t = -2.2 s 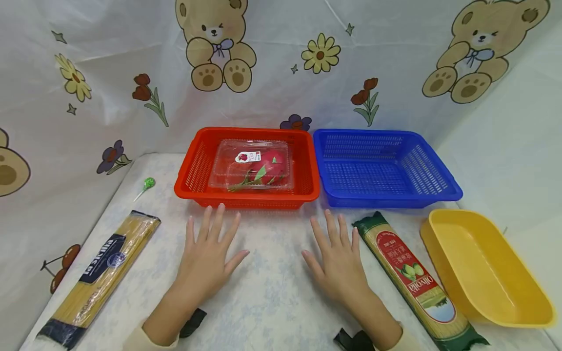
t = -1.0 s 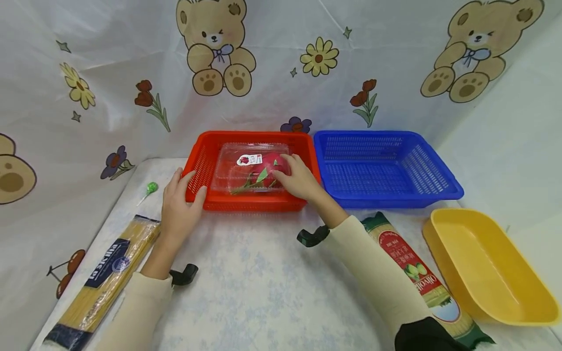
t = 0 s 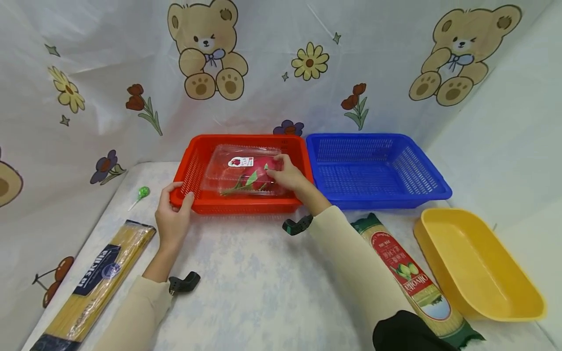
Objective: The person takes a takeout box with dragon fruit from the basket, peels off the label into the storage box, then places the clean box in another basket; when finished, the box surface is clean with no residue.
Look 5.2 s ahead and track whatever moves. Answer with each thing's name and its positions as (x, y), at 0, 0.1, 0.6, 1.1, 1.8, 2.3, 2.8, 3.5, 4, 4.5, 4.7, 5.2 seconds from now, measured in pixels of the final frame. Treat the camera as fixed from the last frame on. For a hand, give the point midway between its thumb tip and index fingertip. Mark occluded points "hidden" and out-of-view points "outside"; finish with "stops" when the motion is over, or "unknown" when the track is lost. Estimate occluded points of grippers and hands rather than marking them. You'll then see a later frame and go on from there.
clear takeout box with dragon fruit: (244, 171) (242, 171) (240, 170) (241, 170) (241, 160) (245, 165) (259, 189) (278, 229) (283, 250) (286, 256) stops
white fruit label sticker: (241, 162) (240, 162) (239, 160) (239, 159) (239, 150) (243, 152) (258, 178) (276, 219) (282, 239) (283, 246) stops
right hand: (273, 165) (273, 165) (274, 160) (274, 160) (279, 151) (289, 154) (310, 180) (332, 224) (333, 242) (330, 248) stops

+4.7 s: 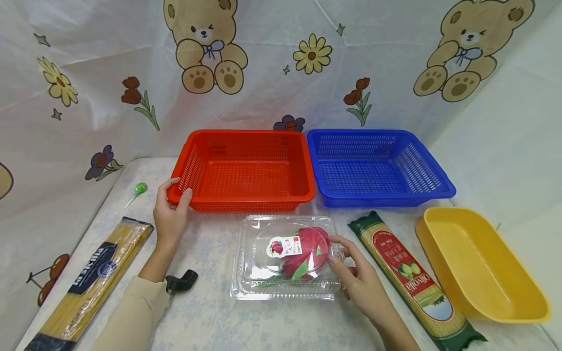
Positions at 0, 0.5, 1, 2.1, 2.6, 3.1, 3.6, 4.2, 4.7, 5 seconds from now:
left hand: (184, 184) (184, 184) (182, 195) (253, 256) stops
right hand: (332, 249) (333, 248) (334, 248) (335, 247) (341, 240) (306, 240) (297, 246) (297, 251) stops

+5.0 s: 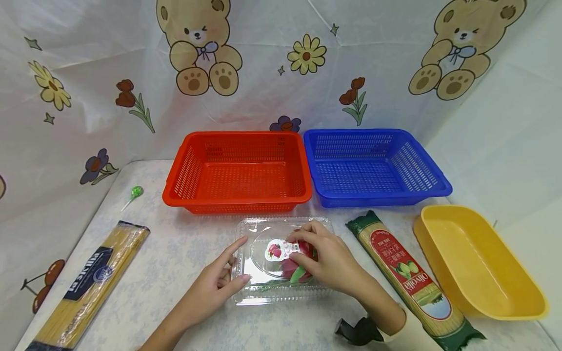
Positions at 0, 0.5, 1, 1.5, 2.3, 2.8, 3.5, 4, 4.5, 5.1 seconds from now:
white fruit label sticker: (283, 250) (283, 250) (284, 248) (293, 242) (388, 246) (440, 250) (469, 253) (460, 252) (453, 251) (453, 251)
right hand: (292, 251) (291, 253) (295, 245) (308, 240) (407, 249) (461, 253) (493, 255) (481, 258) (483, 258) (479, 213)

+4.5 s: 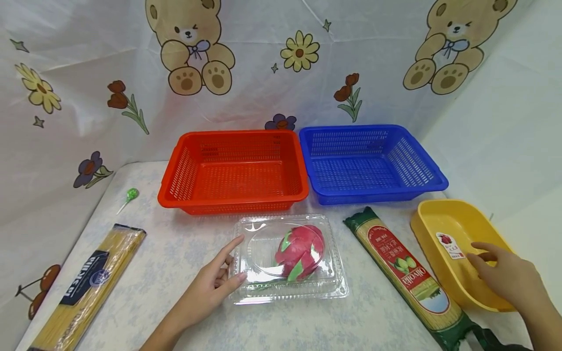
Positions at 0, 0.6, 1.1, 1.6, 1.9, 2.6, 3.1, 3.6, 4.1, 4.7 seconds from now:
clear takeout box with dragon fruit: (286, 257) (285, 260) (285, 259) (286, 258) (286, 260) (291, 250) (291, 248) (303, 222) (326, 185) (347, 158)
left hand: (248, 257) (248, 258) (247, 258) (247, 258) (249, 258) (258, 239) (256, 235) (265, 210) (281, 168) (307, 137)
right hand: (479, 251) (474, 207) (457, 184) (447, 183) stops

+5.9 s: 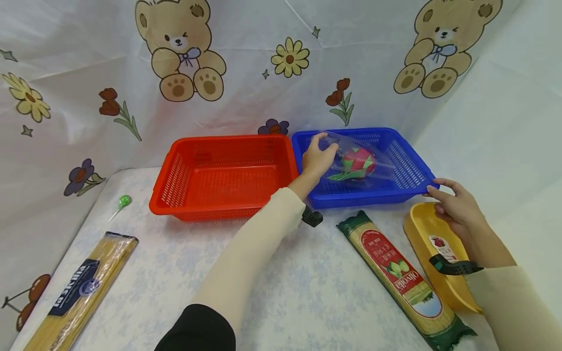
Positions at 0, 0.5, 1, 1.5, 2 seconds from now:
left hand: (336, 138) (340, 151) (343, 152) (320, 180) (251, 231)
right hand: (437, 184) (436, 184) (436, 184) (428, 180) (345, 223)

